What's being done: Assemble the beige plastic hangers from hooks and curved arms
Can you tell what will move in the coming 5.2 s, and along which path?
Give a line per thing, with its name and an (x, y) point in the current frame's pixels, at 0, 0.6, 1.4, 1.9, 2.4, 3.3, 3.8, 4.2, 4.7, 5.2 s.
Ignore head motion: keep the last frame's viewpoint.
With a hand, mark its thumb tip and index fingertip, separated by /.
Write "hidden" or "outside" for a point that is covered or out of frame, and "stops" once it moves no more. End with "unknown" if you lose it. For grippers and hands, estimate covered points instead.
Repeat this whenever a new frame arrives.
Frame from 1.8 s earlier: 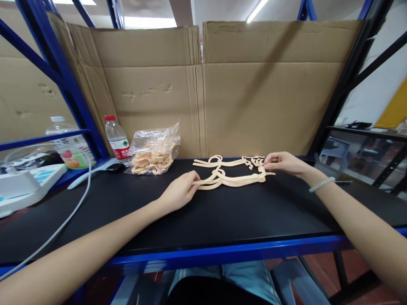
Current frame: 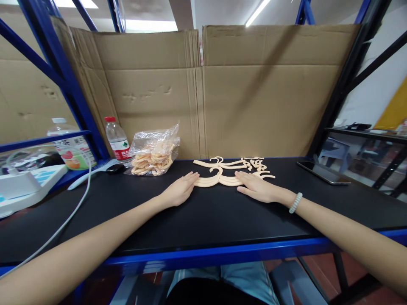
beige hooked hanger body: (223, 166) (223, 166) (223, 166) (223, 166) (223, 166) (223, 166) (223, 166) (223, 167) (224, 166) (221, 149)
small beige curved hanger arm: hidden hidden hidden hidden hidden hidden hidden hidden (259, 160) (259, 150)
left hand: (194, 184)/(200, 176) (187, 177)/(194, 171) (184, 178)/(187, 183) (187, 180)/(187, 184) (185, 179)/(186, 184) (188, 180)/(189, 180) (186, 170)/(190, 174) (204, 167)/(210, 165) (210, 165)/(211, 165) (210, 155)/(209, 154)
right hand: (237, 189)/(234, 175) (241, 181)/(234, 176) (255, 166)/(251, 170) (267, 157)/(263, 160) (269, 158)/(265, 161) (266, 160)/(263, 164) (259, 159)/(256, 161) (265, 164)/(255, 164) (259, 162)/(257, 164) (258, 141)/(259, 143)

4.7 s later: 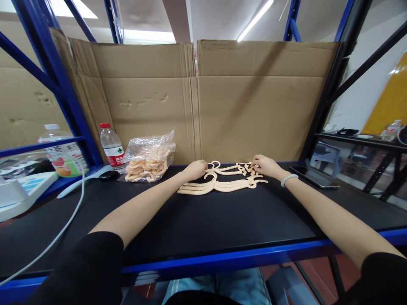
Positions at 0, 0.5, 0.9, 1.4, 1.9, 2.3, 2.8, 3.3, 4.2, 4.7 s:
beige hooked hanger body: (219, 172) (216, 155) (210, 175) (211, 179) (213, 181) (213, 182) (214, 181) (211, 176) (222, 193) (221, 188)
small beige curved hanger arm: (253, 165) (253, 156) (241, 159) (251, 166) (249, 177) (246, 175) (249, 169) (252, 162) (262, 183) (258, 181)
left hand: (205, 170)/(206, 171) (205, 161)/(205, 160) (201, 183)/(197, 182) (200, 185)/(200, 184) (200, 187)/(202, 184) (200, 188)/(204, 187) (200, 188)/(203, 185) (199, 185)/(200, 180) (201, 198)/(205, 199) (197, 194)/(204, 195)
right hand: (254, 167)/(252, 170) (251, 147)/(253, 149) (242, 174)/(247, 173) (244, 179)/(245, 179) (244, 184)/(247, 183) (244, 189)/(245, 186) (240, 187)/(247, 184) (242, 176)/(243, 174) (262, 186)/(264, 184) (260, 181)/(260, 181)

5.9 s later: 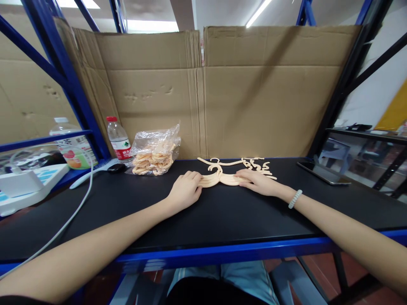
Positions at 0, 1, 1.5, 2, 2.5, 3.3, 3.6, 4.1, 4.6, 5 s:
beige hooked hanger body: (222, 164) (222, 164) (222, 164) (222, 164) (222, 164) (222, 164) (222, 164) (222, 164) (222, 163) (217, 150)
small beige curved hanger arm: hidden hidden hidden hidden hidden (256, 162) (257, 161) (256, 152) (253, 148) (259, 142)
left hand: (199, 186)/(203, 181) (199, 185)/(204, 178) (200, 187)/(206, 178) (200, 185)/(206, 177) (200, 181)/(203, 182) (197, 179)/(200, 180) (196, 177)/(199, 178) (196, 166)/(201, 165) (212, 164)/(212, 164) (209, 152)/(208, 152)
right hand: (240, 183)/(234, 177) (241, 185)/(234, 178) (249, 166)/(245, 165) (261, 157)/(257, 161) (266, 156)/(262, 158) (255, 167)/(259, 169) (256, 166)/(260, 168) (253, 156)/(258, 158) (250, 157)/(251, 156) (254, 149)/(256, 150)

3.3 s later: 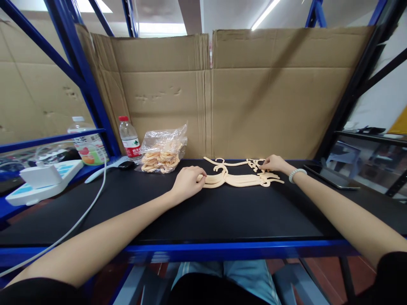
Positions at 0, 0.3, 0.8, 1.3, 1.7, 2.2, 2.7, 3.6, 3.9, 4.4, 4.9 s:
beige hooked hanger body: (226, 164) (226, 164) (226, 164) (227, 163) (223, 150) (225, 173) (225, 175) stops
small beige curved hanger arm: (261, 163) (262, 161) (262, 152) (259, 149) (265, 143) (273, 153) (266, 167) (262, 176) (262, 177) (259, 172) (261, 166)
left hand: (203, 177)/(206, 178) (202, 175)/(204, 176) (202, 165)/(206, 164) (217, 163)/(217, 164) (214, 151)/(214, 152) (212, 173)/(212, 171) (215, 180)/(216, 181) stops
right hand: (260, 168)/(264, 170) (262, 166)/(265, 168) (259, 157)/(263, 159) (255, 158)/(256, 157) (259, 150)/(262, 151) (259, 162)/(264, 162) (258, 174)/(262, 177) (258, 179)/(259, 178) (258, 179)/(257, 179) (256, 180)/(253, 180) (253, 179)/(258, 178)

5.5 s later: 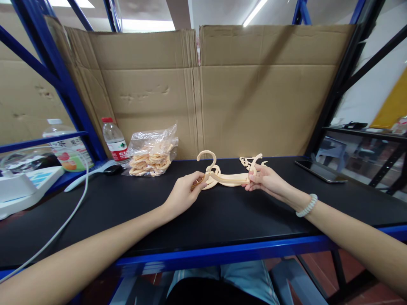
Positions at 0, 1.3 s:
small beige curved hanger arm: (255, 161) (260, 175)
left hand: (206, 182)/(208, 181) (201, 190)/(206, 185)
right hand: (244, 177)/(251, 175) (265, 183)/(264, 181)

